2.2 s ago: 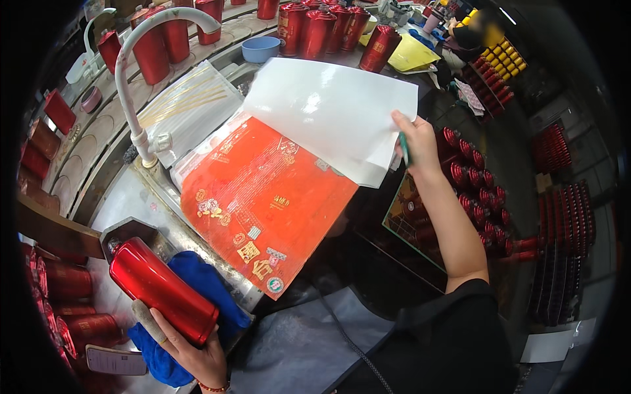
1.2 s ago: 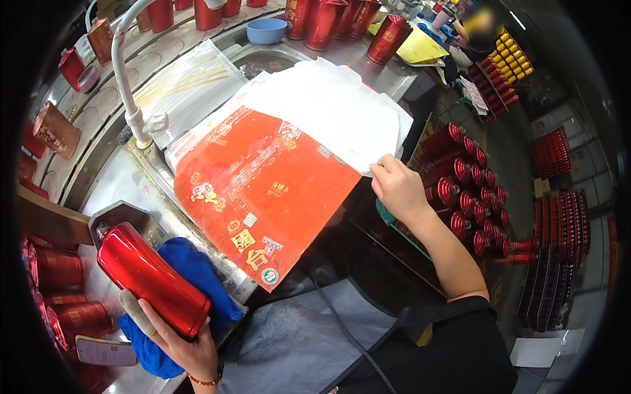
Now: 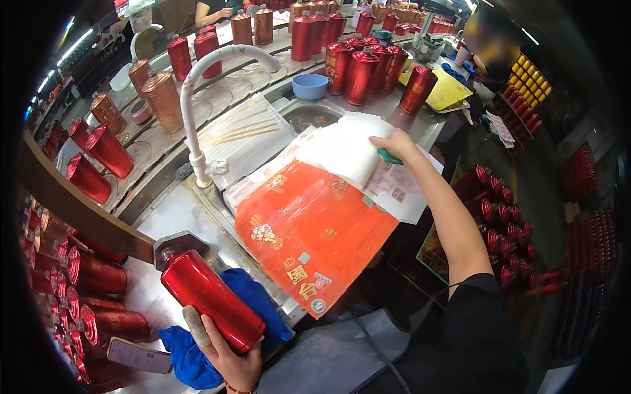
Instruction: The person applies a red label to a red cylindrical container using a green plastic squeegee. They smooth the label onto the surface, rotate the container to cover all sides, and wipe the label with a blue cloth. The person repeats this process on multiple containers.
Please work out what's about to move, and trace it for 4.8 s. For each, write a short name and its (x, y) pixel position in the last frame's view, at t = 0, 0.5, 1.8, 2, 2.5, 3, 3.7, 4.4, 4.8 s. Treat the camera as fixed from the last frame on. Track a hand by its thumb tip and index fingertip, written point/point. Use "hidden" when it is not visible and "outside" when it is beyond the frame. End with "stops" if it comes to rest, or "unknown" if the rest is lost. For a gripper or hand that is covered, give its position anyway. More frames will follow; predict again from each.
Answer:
red metallic bottle: (212, 300) (215, 297) (212, 298) (213, 298) (215, 298) (222, 299) (226, 294) stops
green plastic squeegee: (388, 156) (413, 145) (439, 180) (429, 183) (445, 188) (443, 156) (297, 367) (259, 294) (298, 303)
thin white cover paper: (347, 146) (368, 125) hidden hidden hidden hidden hidden hidden hidden
pink and gold decal label: hidden hidden (420, 158) (418, 157) (429, 161) (432, 131) (239, 369) (221, 297) (227, 293)
right hand: (365, 139)/(384, 142) (396, 122)/(394, 125) (426, 158)/(437, 162) (414, 166)/(432, 161) (433, 170)/(437, 179) (437, 125)/(435, 124) (259, 351)/(240, 354) (208, 277)/(203, 272) (237, 296)/(229, 260)

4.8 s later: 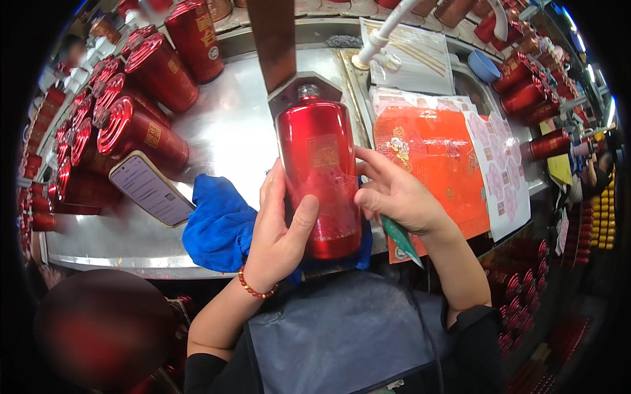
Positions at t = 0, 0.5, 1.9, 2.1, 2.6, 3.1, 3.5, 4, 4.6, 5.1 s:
red metallic bottle: (319, 177) (313, 176) (268, 159) (259, 164) (273, 167) (270, 170) (270, 169) (270, 169) (313, 178) (326, 176)
green plastic squeegee: (400, 238) (387, 245) hidden (449, 275) (505, 205) (510, 203) (515, 201) (513, 200) (495, 232) (409, 238)
pink and gold decal label: (326, 180) (311, 181) hidden hidden hidden hidden hidden hidden hidden hidden
pink and gold decal label: hidden hidden (499, 165) (499, 165) (503, 175) (498, 177) (498, 179) (505, 179) (466, 167) (336, 197)
left hand: (312, 199)/(290, 161) (303, 198)/(294, 161) (221, 174)/(245, 157) (215, 174)/(234, 158) (238, 181)/(253, 166) (242, 177)/(255, 161) (240, 176)/(253, 160) (232, 180)/(243, 163) (300, 202)/(276, 153) (282, 185)/(285, 148)
right hand: (351, 191)/(345, 148) (338, 205)/(338, 144) (437, 215)/(440, 215) (450, 250)/(453, 250) (511, 179)/(513, 190) (507, 182)/(520, 191) (511, 183)/(516, 191) (513, 183)/(517, 188) (481, 182)/(478, 176) (350, 197)/(343, 189)

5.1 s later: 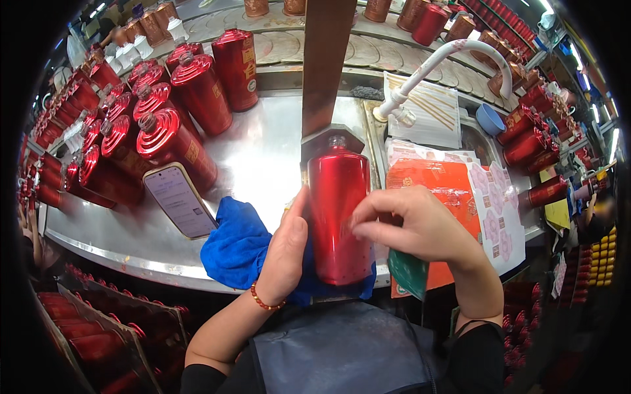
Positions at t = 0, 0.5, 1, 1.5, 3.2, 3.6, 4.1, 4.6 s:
green plastic squeegee: (408, 272) (394, 256) (390, 284) (395, 278) (363, 211) (350, 213) (388, 218) (367, 301)
pink and gold decal label: (347, 234) (338, 214) (337, 217) (335, 221) (336, 224) (336, 224) (340, 219) (366, 214)
left hand: (303, 218)/(306, 186) (341, 233)/(305, 179) (337, 247)/(305, 188) (324, 232)/(306, 188) (340, 265)/(302, 197) (340, 265)/(302, 196) (344, 264)/(307, 197) (359, 277)/(309, 193)
right hand: (361, 234)/(356, 227) (365, 205)/(366, 185) (352, 248)/(360, 189) (358, 239)/(355, 193) (365, 225)/(357, 206) (366, 207)/(361, 189) (389, 220)/(389, 205) (392, 294)/(369, 287)

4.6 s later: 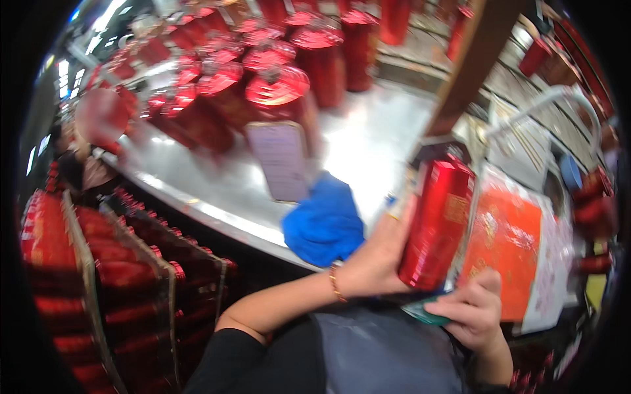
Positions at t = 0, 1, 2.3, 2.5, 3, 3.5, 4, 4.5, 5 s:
red metallic bottle: (437, 222) (435, 222) (434, 222) (426, 220) (429, 221) (440, 223) (427, 224) (424, 221) (409, 211)
green plastic squeegee: (426, 312) (453, 280) (450, 280) (477, 266) (494, 248) (410, 303) (513, 190) (510, 188) (442, 274)
pink and gold decal label: (449, 229) (444, 228) (437, 225) (429, 223) (436, 225) (453, 233) (438, 233) (427, 228) (405, 214)
left hand: (423, 287)/(409, 192) (421, 280)/(408, 188) (413, 281)/(406, 189) (408, 281)/(403, 190) (412, 281)/(408, 191) (420, 274)/(413, 196) (416, 285)/(406, 197) (407, 284)/(405, 194) (394, 281)/(395, 199)
right hand: (448, 313)/(435, 299) (455, 295)/(449, 278) (446, 281)/(460, 264) (461, 274)/(472, 261) (479, 255)/(486, 242) (432, 301)/(425, 283) (482, 212)/(487, 196) (495, 199)/(499, 186) (434, 277)/(452, 268)

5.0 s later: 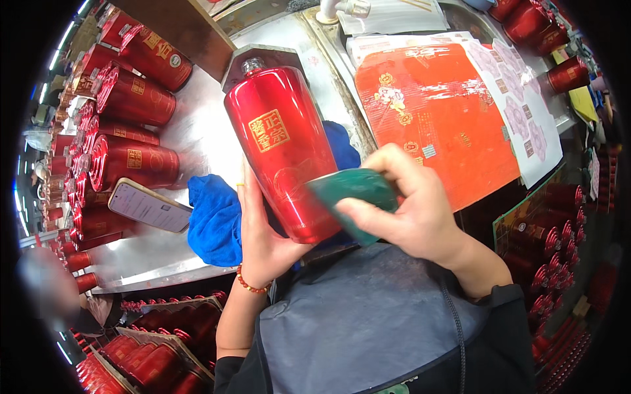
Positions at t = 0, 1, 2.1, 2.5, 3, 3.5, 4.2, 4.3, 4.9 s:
green plastic squeegee: (355, 198) (497, 62) (436, 27) (439, 29) (437, 32) (440, 28) (445, 31) (452, 31) (506, 261)
pink and gold decal label: (282, 158) (280, 169) (317, 147) (322, 143) (325, 147) hidden hidden hidden hidden
thin gold decal strip: hidden hidden (390, 8) (389, 6) (390, 8) (392, 5) (395, 3) outside (374, 250)
left hand: (327, 228)/(258, 153) (347, 245)/(242, 161) (330, 240)/(245, 175) (332, 245)/(252, 178) (328, 240)/(253, 175) (328, 244)/(256, 178) (321, 245)/(253, 181) (310, 250)/(243, 191) (350, 287)/(358, 245)
right hand: (348, 207)/(364, 184) (477, 23)/(471, 46) (435, 5)/(440, 7) (425, 16)/(441, 18) (427, 20)/(437, 20) (430, 13)/(440, 14) (442, 9)/(448, 12) (443, 5)/(446, 9) (460, 218)/(449, 212)

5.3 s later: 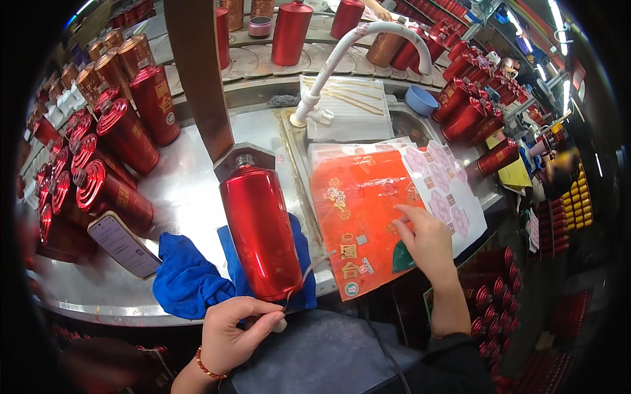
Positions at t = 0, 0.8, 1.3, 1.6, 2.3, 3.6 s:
green plastic squeegee: (402, 258) (342, 320) (355, 310) (359, 308) (360, 308) (354, 308)
thin gold decal strip: (304, 275) (287, 296) (297, 291) stops
left hand: (276, 318)/(276, 313) (268, 304)/(267, 300) (271, 300)/(263, 302) (273, 297)/(263, 303) (272, 300)/(224, 253) (282, 296)/(227, 242)
right hand: (388, 231)/(387, 218) (302, 294)/(308, 292) (319, 281)/(322, 283) (325, 278)/(328, 281) (326, 279)/(330, 281) (321, 278)/(324, 279)

